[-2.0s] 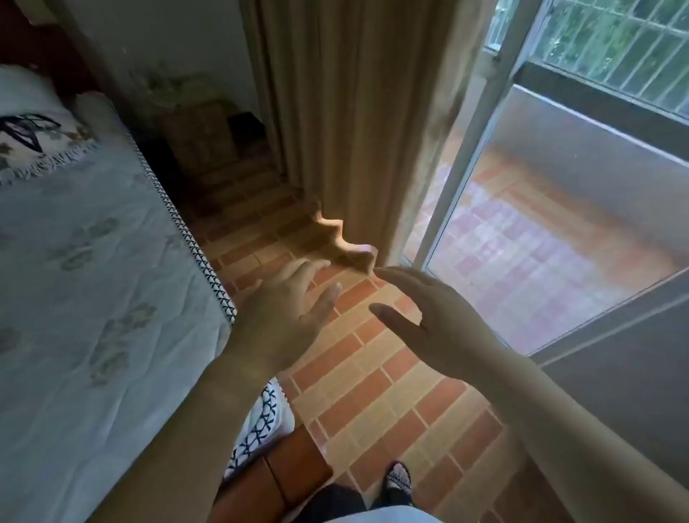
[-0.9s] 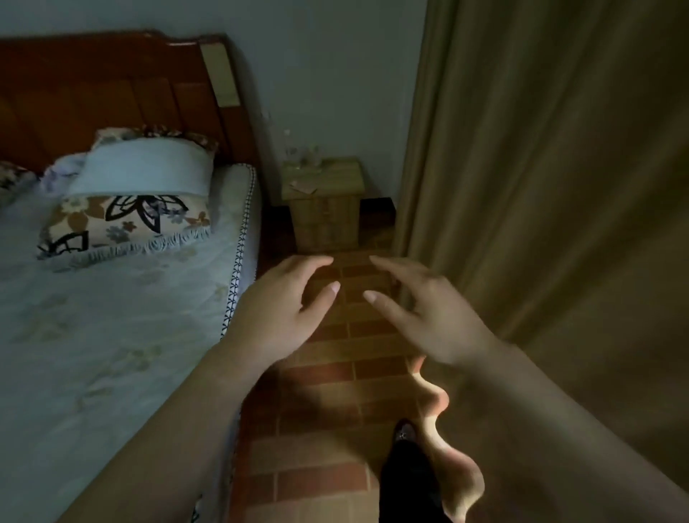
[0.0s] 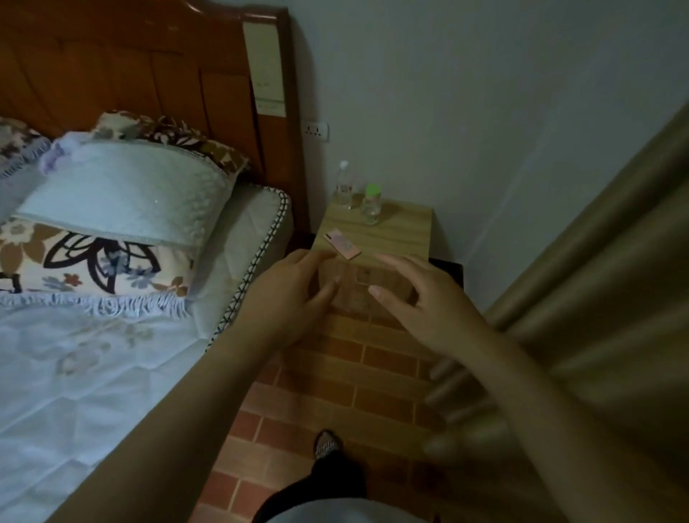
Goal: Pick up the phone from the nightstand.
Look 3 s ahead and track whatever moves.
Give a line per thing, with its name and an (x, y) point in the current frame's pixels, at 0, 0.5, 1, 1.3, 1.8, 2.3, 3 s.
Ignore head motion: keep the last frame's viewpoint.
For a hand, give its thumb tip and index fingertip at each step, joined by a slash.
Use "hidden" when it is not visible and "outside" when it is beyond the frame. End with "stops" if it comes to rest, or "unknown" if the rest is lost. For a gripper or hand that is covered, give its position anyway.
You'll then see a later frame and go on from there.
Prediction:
pink smartphone: (342, 244) (342, 244) (342, 244) (342, 244) (340, 243) (342, 246) (347, 227)
left hand: (339, 276)/(336, 249) (343, 185)/(338, 174) (334, 212)/(327, 202) (329, 238)/(323, 230) (328, 251)/(322, 240) (328, 251)/(321, 241) (328, 225)/(317, 218)
right hand: (371, 284)/(371, 249) (368, 183)/(364, 171) (351, 213)/(347, 204) (341, 238)/(339, 229) (341, 253)/(338, 239) (343, 259)/(341, 241) (347, 236)/(346, 226)

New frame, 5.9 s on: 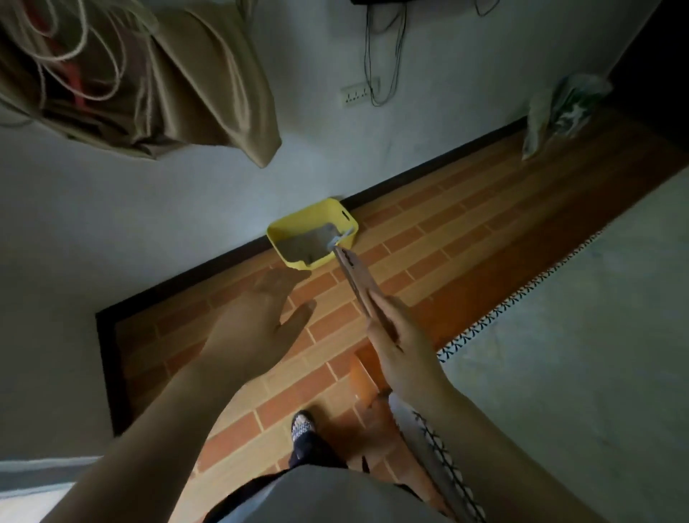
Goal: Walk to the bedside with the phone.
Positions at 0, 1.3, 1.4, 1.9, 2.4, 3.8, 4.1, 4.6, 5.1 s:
pink smartphone: (361, 286) (533, 32) (550, 23) (642, 7) outside outside outside outside outside
left hand: (314, 307)/(311, 277) (519, 17)/(527, 17) (534, 9)/(542, 7) (627, 4)/(635, 5) outside outside outside outside outside
right hand: (366, 319)/(363, 286) (527, 41)/(534, 37) (544, 31)/(551, 28) (634, 12)/(641, 14) outside outside outside outside outside

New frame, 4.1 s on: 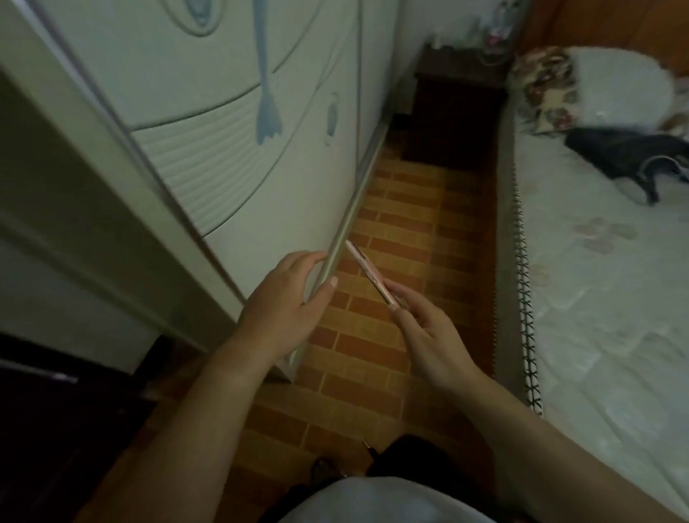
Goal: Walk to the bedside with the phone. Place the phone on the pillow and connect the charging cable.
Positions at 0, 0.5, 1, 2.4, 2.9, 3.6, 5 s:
pink smartphone: (372, 274) (467, 123) (484, 38) outside outside (583, 28) (580, 46)
white charging cable: (491, 63) (491, 63) (491, 63) (491, 63) (491, 63) (491, 63) (507, 94)
left hand: (336, 276)/(331, 246) (445, 120)/(442, 109) (470, 38)/(469, 30) outside outside (578, 11)/(584, 14) (583, 51)/(593, 51)
right hand: (390, 300)/(381, 274) (475, 140)/(472, 126) (490, 49)/(486, 41) outside outside (579, 32)/(584, 32) (594, 57)/(594, 60)

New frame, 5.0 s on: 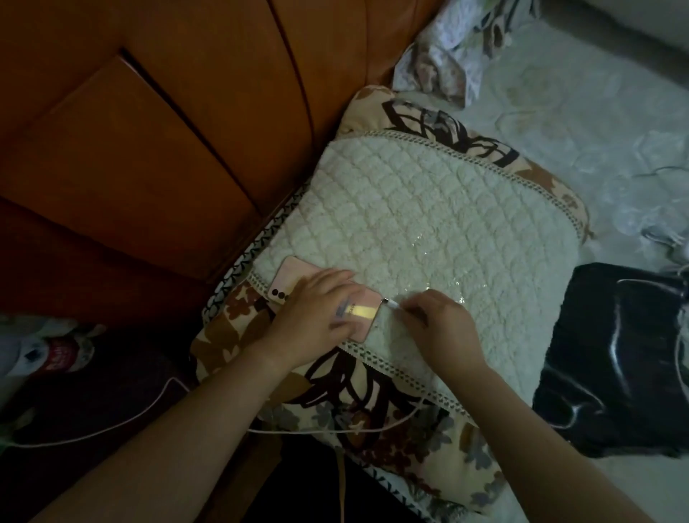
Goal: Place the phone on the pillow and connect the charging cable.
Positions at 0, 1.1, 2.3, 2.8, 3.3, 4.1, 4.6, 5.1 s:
pink smartphone: (325, 298) (317, 291) (303, 292) (301, 294) stops
white charging cable: (291, 432) (277, 440) (271, 441) stops
left hand: (359, 321)/(363, 281) (357, 323)/(352, 260) (340, 323)/(329, 261) (336, 325)/(326, 264) (337, 326)/(329, 265) (338, 328)/(332, 269) stops
right hand: (398, 309)/(403, 311) (381, 298)/(378, 289) (360, 303)/(359, 296) (354, 295)/(354, 292) (358, 295)/(355, 291) (360, 307)/(352, 293) (359, 300)/(351, 297) (357, 296)/(354, 297)

